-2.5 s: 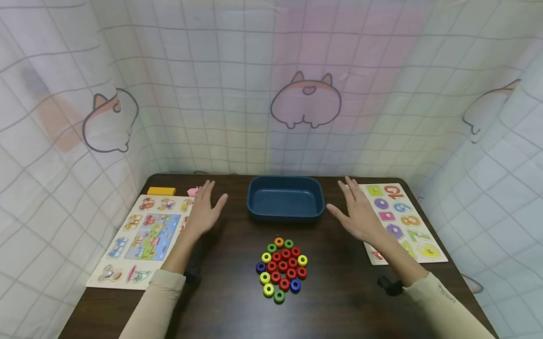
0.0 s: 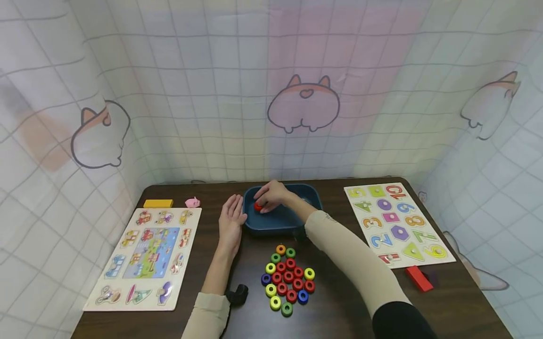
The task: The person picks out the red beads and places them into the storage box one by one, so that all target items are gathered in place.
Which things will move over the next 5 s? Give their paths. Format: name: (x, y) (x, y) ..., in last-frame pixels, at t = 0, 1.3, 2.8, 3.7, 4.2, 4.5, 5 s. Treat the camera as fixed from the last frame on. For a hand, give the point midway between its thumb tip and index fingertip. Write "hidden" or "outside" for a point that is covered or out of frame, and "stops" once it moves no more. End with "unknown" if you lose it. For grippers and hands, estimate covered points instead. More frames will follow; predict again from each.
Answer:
red ring bead: (290, 264) (290, 265) (263, 207) stops
red ring bead: (298, 272) (298, 272) (298, 272) (298, 277) (297, 275) (287, 240) (273, 206)
right hand: (257, 199) (286, 257) (263, 200) (295, 268) (294, 265) (284, 232) (272, 201)

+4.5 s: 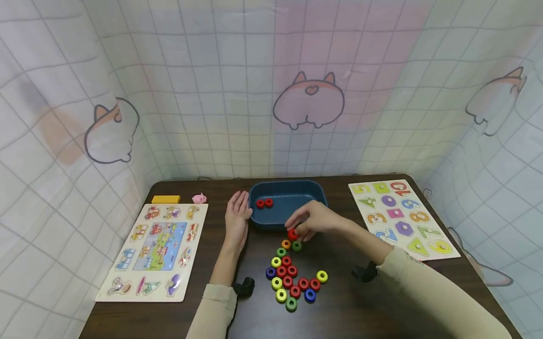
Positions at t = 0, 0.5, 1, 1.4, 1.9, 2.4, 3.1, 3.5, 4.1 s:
red ring bead: (293, 234) (278, 203) stops
red ring bead: (315, 284) (315, 284) (315, 284) (315, 284) (314, 286) (305, 247) (288, 202) stops
right hand: (290, 227) (277, 198) (286, 208) (308, 264) (310, 278) (302, 238) (286, 196) (286, 199) (297, 267)

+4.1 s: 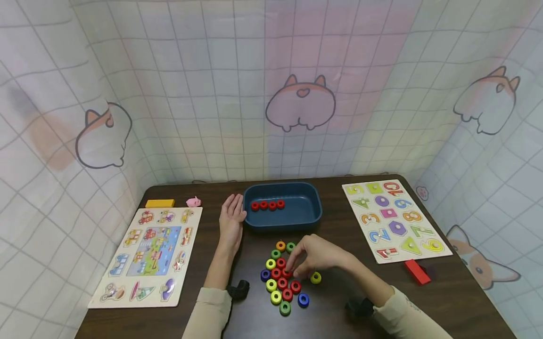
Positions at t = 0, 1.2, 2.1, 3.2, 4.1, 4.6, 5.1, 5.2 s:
red ring bead: (295, 286) (292, 250) (289, 204) stops
red ring bead: (281, 263) (281, 263) (281, 263) (281, 265) (260, 212) stops
right hand: (291, 268) (288, 241) (287, 198) (278, 259) (257, 207) (259, 208) (281, 258) (284, 264)

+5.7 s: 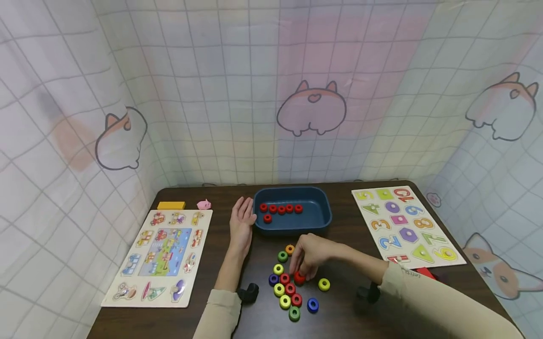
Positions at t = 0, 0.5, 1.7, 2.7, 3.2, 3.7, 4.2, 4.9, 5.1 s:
red ring bead: (300, 278) (274, 245) (274, 245) (234, 244) (270, 209) (279, 216) (277, 221) stops
left hand: (249, 204) (250, 204) (240, 203) (217, 202) (245, 203) (252, 205) stops
right hand: (296, 267) (277, 214) (244, 234) (233, 241) (266, 212) (276, 214) (275, 219) (283, 273) (284, 270)

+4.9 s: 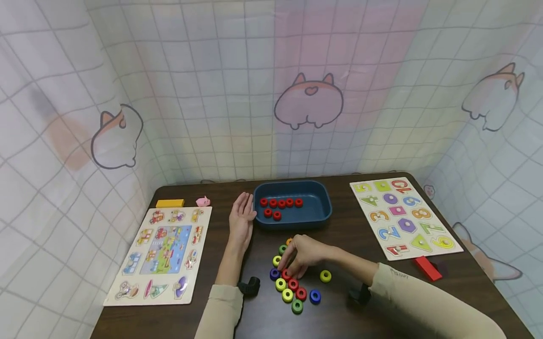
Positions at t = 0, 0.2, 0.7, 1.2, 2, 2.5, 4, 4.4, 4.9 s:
red ring bead: (287, 274) (287, 274) (282, 218) (286, 213) stops
red ring bead: (293, 284) (293, 284) (293, 284) (293, 284) (293, 287) (294, 283) (292, 211) stops
red ring bead: (301, 294) (301, 294) (301, 294) (301, 294) (301, 294) (301, 294) (301, 294) (304, 297) (301, 259)
right hand: (284, 267) (285, 265) (280, 212) (285, 207) (285, 278) (289, 271) (296, 260) (300, 286) (298, 251)

